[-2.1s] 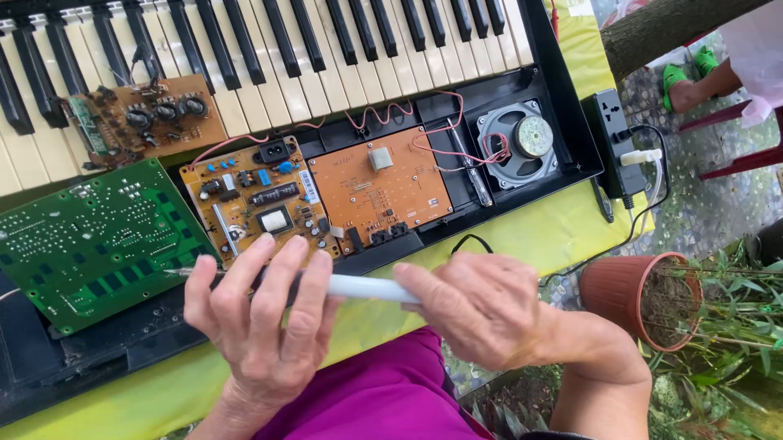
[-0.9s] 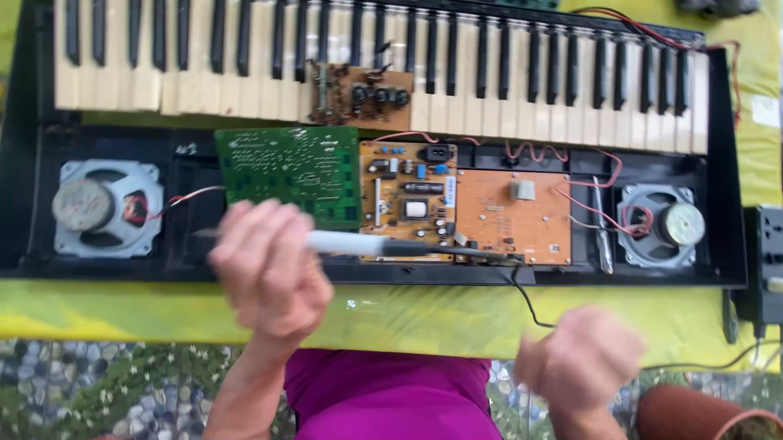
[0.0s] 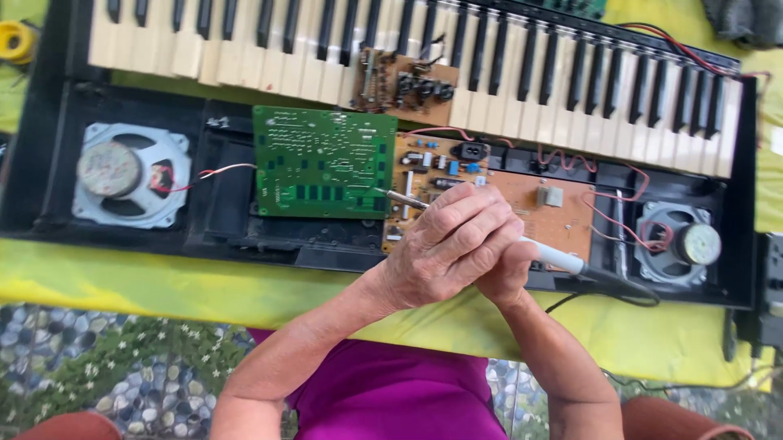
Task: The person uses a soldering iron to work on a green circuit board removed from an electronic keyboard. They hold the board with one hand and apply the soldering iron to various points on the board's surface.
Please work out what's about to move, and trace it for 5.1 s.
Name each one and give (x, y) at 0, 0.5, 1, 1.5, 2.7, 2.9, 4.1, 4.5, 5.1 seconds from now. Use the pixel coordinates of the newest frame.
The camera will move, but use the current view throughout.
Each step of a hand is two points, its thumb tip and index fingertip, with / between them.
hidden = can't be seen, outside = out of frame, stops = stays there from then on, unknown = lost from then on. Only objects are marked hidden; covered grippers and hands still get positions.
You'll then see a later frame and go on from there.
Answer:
grey and white soldering iron: (514, 243) (741, 223) (510, 206) (419, 188) (427, 165) (426, 163) (413, 172) (427, 169) (426, 164)
left hand: (503, 245)/(524, 230) (392, 133)/(371, 74) (264, 82)/(272, 62) (255, 162)/(240, 136) (315, 236)/(257, 145) (302, 227)/(259, 146) (302, 219)/(262, 153) (301, 215)/(261, 149) (301, 213)/(258, 148)
right hand: (490, 241)/(458, 206) (703, 166)/(731, 138) (456, 180)/(480, 155) (369, 166)/(377, 134) (388, 153)/(393, 134) (387, 150)/(392, 130) (378, 161)/(379, 135) (398, 153)/(397, 139) (396, 150)/(394, 135)

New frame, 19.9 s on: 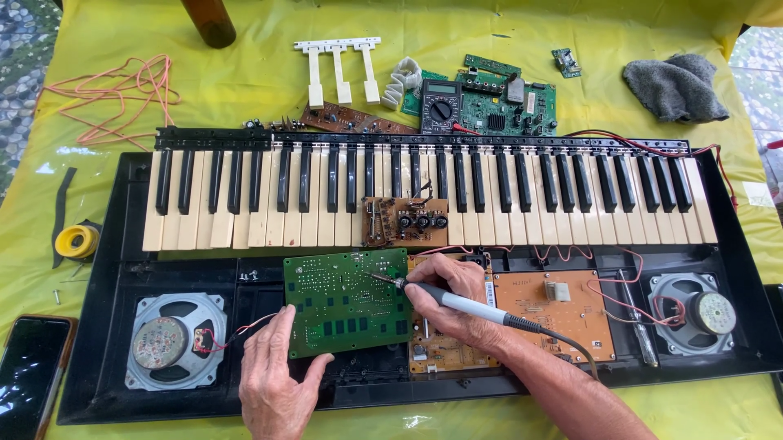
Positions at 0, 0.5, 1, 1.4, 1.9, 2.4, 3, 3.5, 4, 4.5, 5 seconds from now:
grey and white soldering iron: (445, 298) (446, 300) (447, 299) (446, 300) (443, 300) (441, 301) (439, 300) (438, 303) (435, 303) stops
right hand: (411, 286)/(416, 284) (412, 290)/(416, 287) (413, 288)/(416, 286) (413, 290)/(417, 287) (408, 290)/(411, 285) (406, 290)/(409, 284) (403, 291)/(407, 283) (401, 292)/(403, 284) (397, 295)/(401, 285) (390, 298)/(394, 286) (392, 300)/(397, 284)

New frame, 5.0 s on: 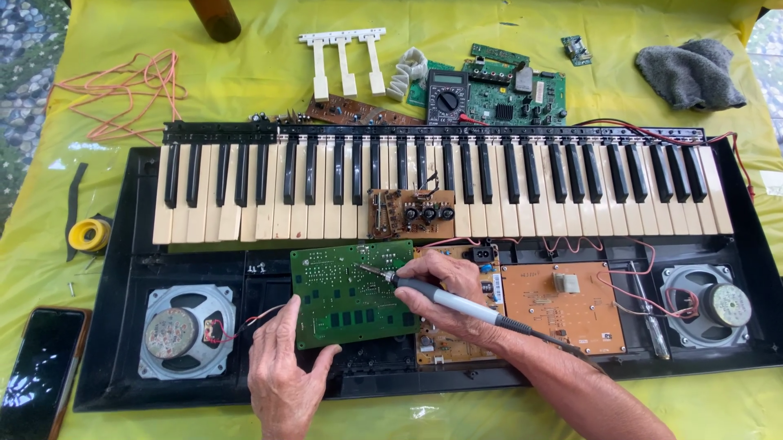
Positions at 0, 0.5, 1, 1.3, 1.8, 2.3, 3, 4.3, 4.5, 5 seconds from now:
grey and white soldering iron: (438, 297) (456, 275) (472, 267) (466, 272) (450, 269) (473, 275) (500, 290) (480, 302) stops
green circuit board with dark rectangles: (356, 293) (355, 299) (357, 302) (356, 303) (352, 297) (357, 305) (359, 320) (351, 316) stops
left hand: (336, 343)/(291, 299) (341, 340)/(287, 299) (336, 338)/(289, 301) (309, 308)/(284, 274) (291, 276)/(287, 251) (289, 274)/(294, 251) (285, 319)/(278, 300) (278, 332)/(268, 309) stops
right hand: (398, 291)/(402, 276) (418, 272)/(415, 255) (428, 262)/(431, 237) (431, 269)/(429, 244) (413, 271)/(414, 242) (431, 274)/(432, 252) (464, 302)/(454, 271) (445, 303)/(440, 284) stops

